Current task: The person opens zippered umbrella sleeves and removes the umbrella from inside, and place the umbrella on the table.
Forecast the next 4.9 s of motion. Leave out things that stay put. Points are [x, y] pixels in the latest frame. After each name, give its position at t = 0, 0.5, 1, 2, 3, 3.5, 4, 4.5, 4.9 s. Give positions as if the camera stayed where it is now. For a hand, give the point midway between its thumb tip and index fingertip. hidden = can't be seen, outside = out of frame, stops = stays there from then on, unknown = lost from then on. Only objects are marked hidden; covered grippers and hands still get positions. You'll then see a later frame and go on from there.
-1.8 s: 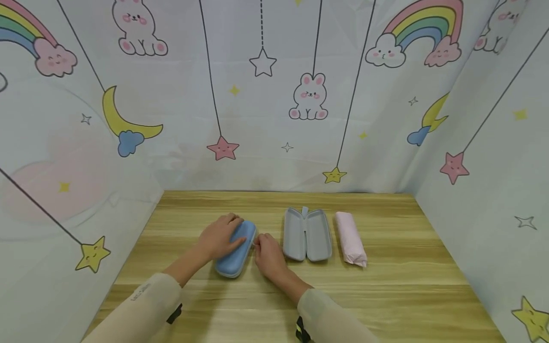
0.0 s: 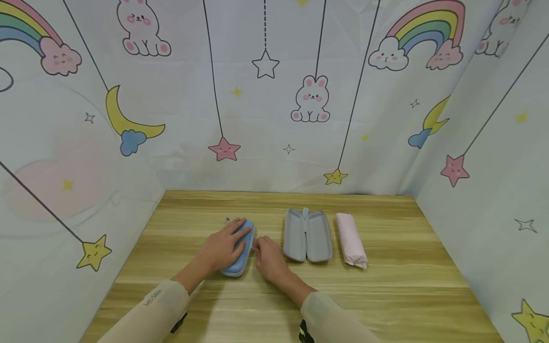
right hand: [252, 247] [251, 249] [251, 252] [250, 259] [250, 262] [258, 256] [259, 255] [257, 260] [256, 261]

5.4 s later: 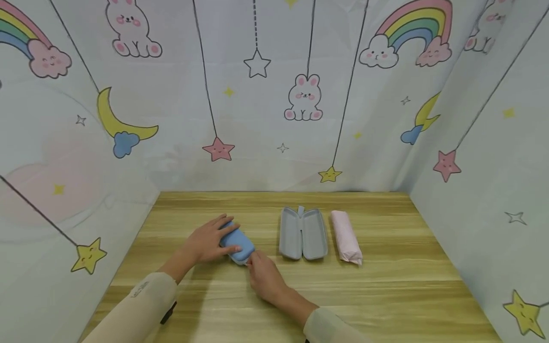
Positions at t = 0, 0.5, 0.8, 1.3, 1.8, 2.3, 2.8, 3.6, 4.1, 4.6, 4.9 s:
right hand: [246, 263] [243, 263] [245, 260] [254, 253] [254, 251] [250, 252] [245, 253] [240, 254] [235, 255] [231, 254] [227, 253]

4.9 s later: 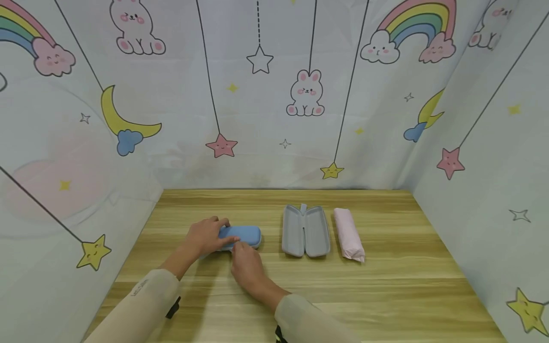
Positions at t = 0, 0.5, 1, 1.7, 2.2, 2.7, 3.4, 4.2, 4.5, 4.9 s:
left hand: [230, 232] [230, 231] [230, 232] [227, 232] [223, 234] [221, 227] [222, 220] [233, 220] [233, 219] [237, 222]
right hand: [230, 251] [226, 251] [228, 245] [248, 231] [249, 228] [248, 233] [241, 243] [236, 249] [236, 249] [241, 240]

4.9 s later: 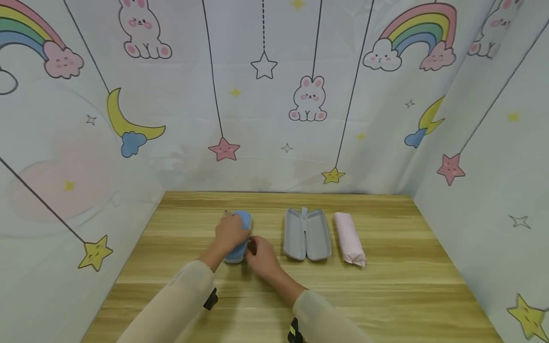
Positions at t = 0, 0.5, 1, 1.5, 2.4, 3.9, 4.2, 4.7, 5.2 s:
blue zippered umbrella case: [238, 237] [238, 236] [237, 237] [235, 236] [229, 235] [223, 235] stops
left hand: [238, 225] [241, 226] [240, 225] [236, 223] [219, 213] [199, 221] stops
right hand: [243, 242] [242, 243] [243, 240] [243, 242] [243, 243] [243, 242] [243, 243] [242, 241] [236, 231]

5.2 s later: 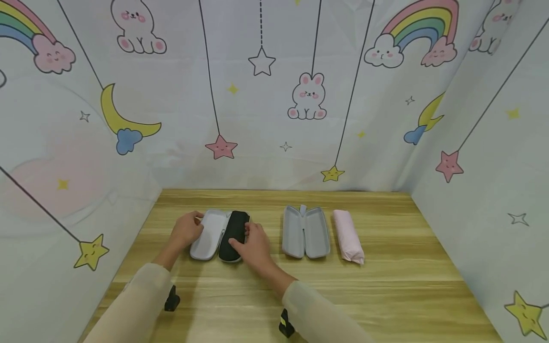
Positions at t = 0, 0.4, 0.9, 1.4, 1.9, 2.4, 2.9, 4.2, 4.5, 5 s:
black folded umbrella: [234, 235] [235, 235] [236, 235] [234, 235] [235, 234] [235, 234] [234, 233] [240, 225] [245, 223] [255, 225]
right hand: [234, 230] [233, 229] [231, 232] [227, 236] [229, 235] [231, 232] [231, 229] [237, 219] [242, 218] [252, 219]

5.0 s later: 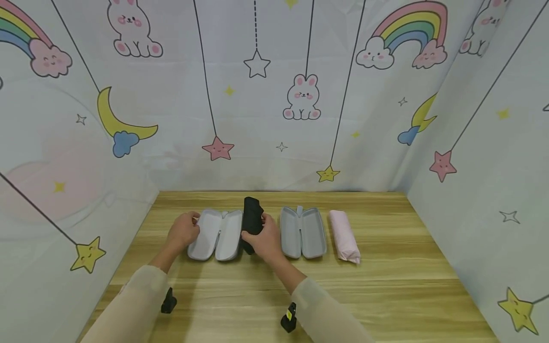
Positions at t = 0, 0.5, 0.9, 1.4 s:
black folded umbrella: [251, 225] [255, 229] [253, 236] [253, 239]
right hand: [249, 220] [252, 224] [250, 230] [250, 233]

